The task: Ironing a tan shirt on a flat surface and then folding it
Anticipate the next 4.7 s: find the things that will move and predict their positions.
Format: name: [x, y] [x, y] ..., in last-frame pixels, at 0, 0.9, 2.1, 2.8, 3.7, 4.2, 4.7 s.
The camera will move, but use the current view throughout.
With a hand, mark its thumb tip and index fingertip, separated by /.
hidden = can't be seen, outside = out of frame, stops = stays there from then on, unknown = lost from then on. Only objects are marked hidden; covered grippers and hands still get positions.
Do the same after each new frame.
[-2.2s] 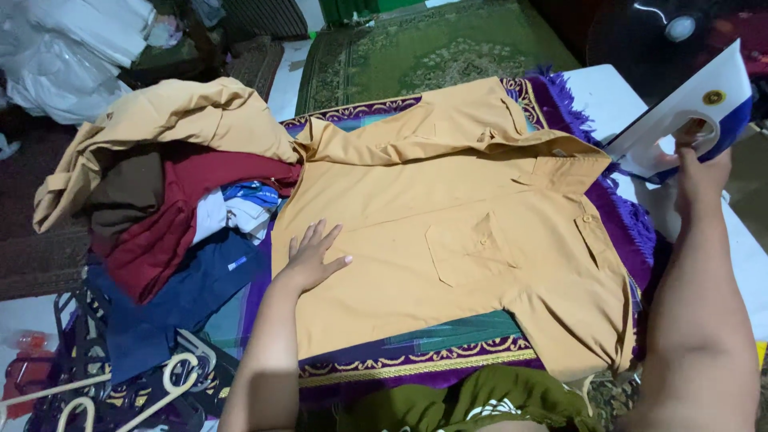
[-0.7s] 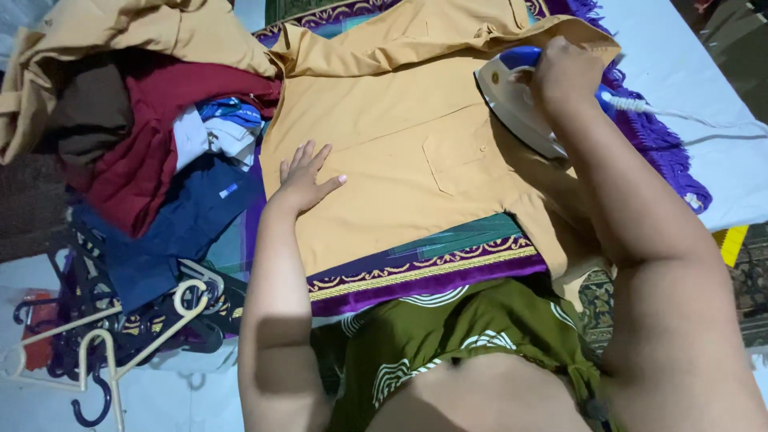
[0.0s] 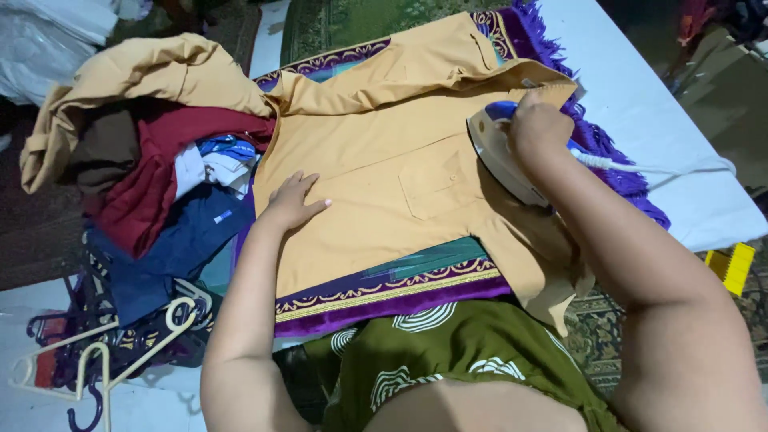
blue and white iron: [510, 152] [502, 134] [471, 112] [472, 116] [474, 118] stops
left hand: [331, 204]/[318, 174] [458, 154]/[453, 144] [484, 205]/[474, 188] [465, 172]/[461, 163] [471, 190]/[469, 176] [476, 194]/[472, 170] [469, 170]/[468, 155]
right hand: [500, 125]/[534, 108] [505, 99]/[531, 86] [453, 106]/[461, 83] [449, 121]/[466, 88] [451, 124]/[474, 93] [453, 126]/[479, 94] [454, 129]/[481, 93]

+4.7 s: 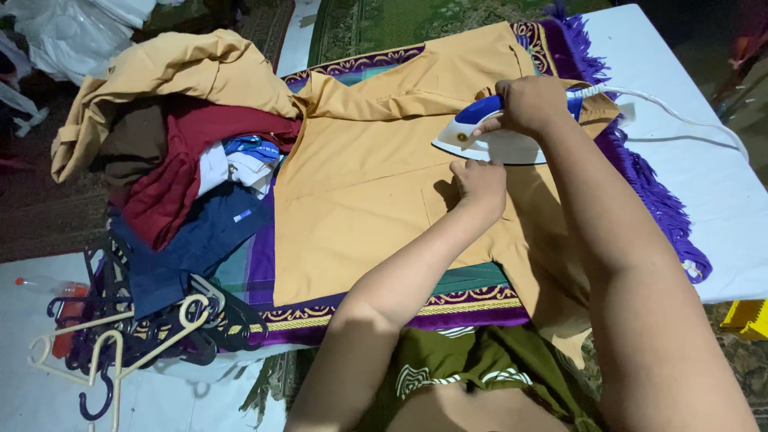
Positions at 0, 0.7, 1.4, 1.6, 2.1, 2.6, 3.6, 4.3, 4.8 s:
blue and white iron: [502, 132] [502, 133] [502, 133] [502, 134] [504, 134] [506, 134] [504, 134] [506, 136] [543, 184]
left hand: [490, 182]/[489, 167] [499, 209]/[495, 199] [515, 213]/[516, 204] [516, 212]/[517, 203] [507, 188]/[506, 183] [492, 173]/[491, 165] [515, 173]/[500, 165] [520, 267]/[505, 210] [505, 305]/[497, 235]
right hand: [476, 141]/[508, 104] [478, 136]/[508, 105] [479, 139]/[510, 102] [477, 139]/[510, 102] [478, 141]/[511, 104] [480, 143]/[512, 105] [481, 138]/[511, 105] [480, 140]/[510, 103] [516, 183]/[549, 149]

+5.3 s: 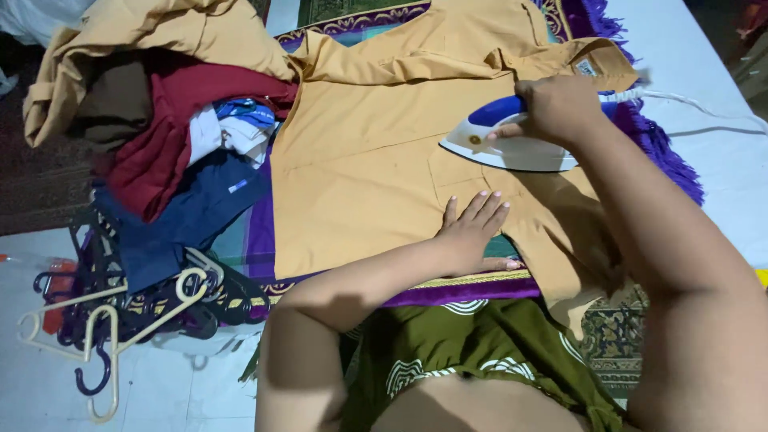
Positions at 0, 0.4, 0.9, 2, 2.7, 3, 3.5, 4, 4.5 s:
blue and white iron: [520, 137] [516, 144] [512, 145] [512, 149] [522, 159] [534, 170] [554, 159] [546, 123] [538, 151]
left hand: [513, 269]/[503, 203] [451, 285]/[454, 240] [333, 268]/[331, 263] [325, 178]/[301, 150] stops
right hand: [496, 140]/[529, 105] [491, 150]/[530, 112] [488, 147]/[525, 111] [493, 144]/[527, 116] [499, 169]/[542, 128] [524, 184]/[560, 144] [538, 172]/[573, 133] [525, 135]/[560, 93] [517, 156]/[552, 120]

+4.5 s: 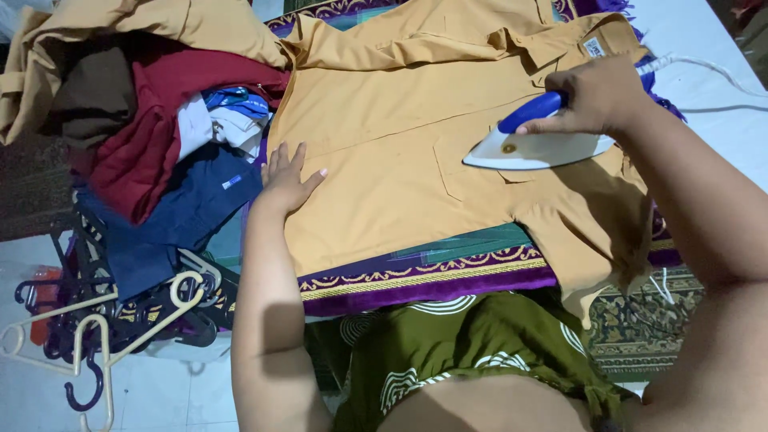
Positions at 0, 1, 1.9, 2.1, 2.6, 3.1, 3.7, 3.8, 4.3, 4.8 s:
blue and white iron: [547, 134] [493, 132] [410, 139] [410, 139] [411, 139] [415, 148] [436, 143] [437, 134] [446, 165] [465, 196]
left hand: [326, 174]/[302, 142] [299, 165]/[287, 139] [269, 159]/[276, 164] [270, 171]/[280, 168] [275, 178]/[280, 171] stops
right hand: [526, 140]/[561, 101] [466, 136]/[504, 98] [375, 144]/[410, 110] [374, 144]/[410, 110] [375, 144]/[412, 110] [382, 155]/[418, 119] [402, 151]/[442, 113] [399, 139]/[442, 104] [413, 173]/[455, 135] [442, 212]/[477, 172]

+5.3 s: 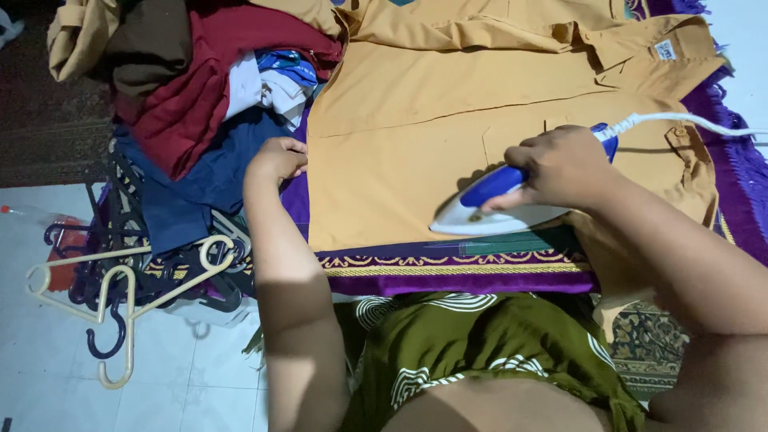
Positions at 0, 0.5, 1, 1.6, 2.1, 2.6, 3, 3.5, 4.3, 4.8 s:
blue and white iron: [514, 194] [491, 161] [562, 86] [469, 99] [512, 89] [587, 88] [619, 83] [635, 115] [628, 142] [629, 95]
right hand: [491, 215]/[527, 174] [456, 160]/[502, 125] [523, 79]/[563, 31] [436, 102]/[477, 72] [478, 90]/[519, 55] [562, 80]/[610, 42] [594, 56]/[654, 31] [613, 85]/[678, 83] [605, 126]/[670, 117] [604, 65]/[662, 56]

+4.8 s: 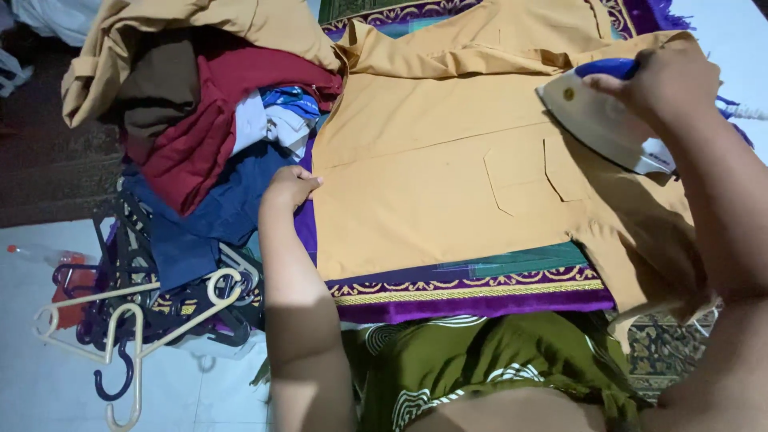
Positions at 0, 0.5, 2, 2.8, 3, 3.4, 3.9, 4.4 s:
blue and white iron: [614, 115] [614, 113] [436, 134] [366, 145] [367, 146] [366, 161] [392, 189] [383, 204]
tan shirt with chest pockets: [498, 134] [495, 133] [487, 142] [481, 127] stops
left hand: [321, 181]/[312, 185] [319, 182]/[311, 186] [325, 194]/[313, 200] [271, 136]/[261, 154] [206, 133]/[222, 149] [133, 170]/[177, 166] [108, 200]/[146, 190] [110, 196]/[149, 187]
right hand: [588, 88]/[642, 77] [590, 98]/[627, 79] [400, 134]/[441, 107] [330, 146]/[365, 118] [332, 153]/[361, 121] [332, 172]/[361, 137] [362, 202]/[388, 163] [351, 221]/[382, 181]

